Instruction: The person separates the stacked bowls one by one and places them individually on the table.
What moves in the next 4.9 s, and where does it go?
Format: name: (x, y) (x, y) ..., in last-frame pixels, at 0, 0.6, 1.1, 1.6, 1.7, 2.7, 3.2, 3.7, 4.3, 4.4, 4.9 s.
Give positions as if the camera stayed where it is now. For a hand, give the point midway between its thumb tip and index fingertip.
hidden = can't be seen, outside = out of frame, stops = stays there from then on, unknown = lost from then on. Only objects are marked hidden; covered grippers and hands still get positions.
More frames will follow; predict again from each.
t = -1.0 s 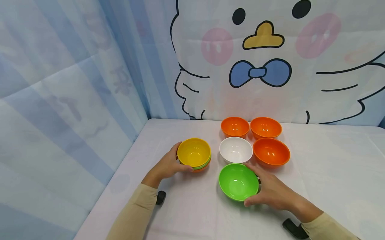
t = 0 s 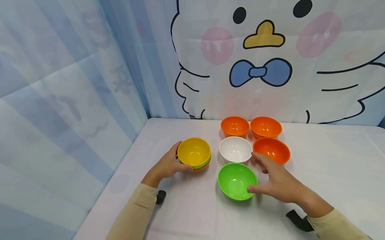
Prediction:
yellow plastic bowl: (194, 152) (194, 152) (194, 152) (194, 152) (194, 154) (194, 154) (194, 153) (194, 147) (220, 142) (227, 144) (258, 156)
right hand: (248, 169) (223, 153) (212, 150) (198, 149) (198, 149) (197, 153) (196, 150) (198, 144) (223, 140) (230, 143) (260, 155)

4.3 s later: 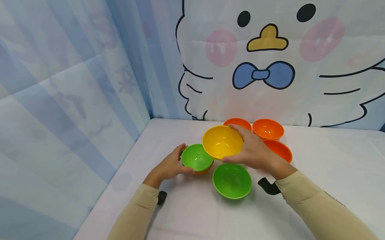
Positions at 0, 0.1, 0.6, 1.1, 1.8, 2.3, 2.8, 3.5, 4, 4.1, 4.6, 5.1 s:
yellow plastic bowl: (223, 143) (230, 145) (261, 158) (272, 175) (276, 185) stops
right hand: (226, 142) (233, 144) (262, 156) (273, 173) (276, 183) (277, 185) (277, 185) (272, 164) (222, 148) (216, 148) (202, 154) (201, 155)

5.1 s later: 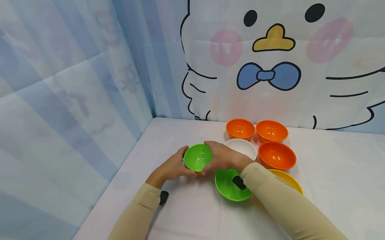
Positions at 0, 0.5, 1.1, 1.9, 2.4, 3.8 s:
green plastic bowl: (200, 158) (199, 158) (202, 147) (252, 138) (284, 150) (318, 182)
orange plastic bowl: (200, 165) (200, 164) (200, 162) (204, 163) (206, 163) (208, 164)
right hand: (204, 156) (203, 157) (207, 145) (255, 137) (287, 149) (323, 179)

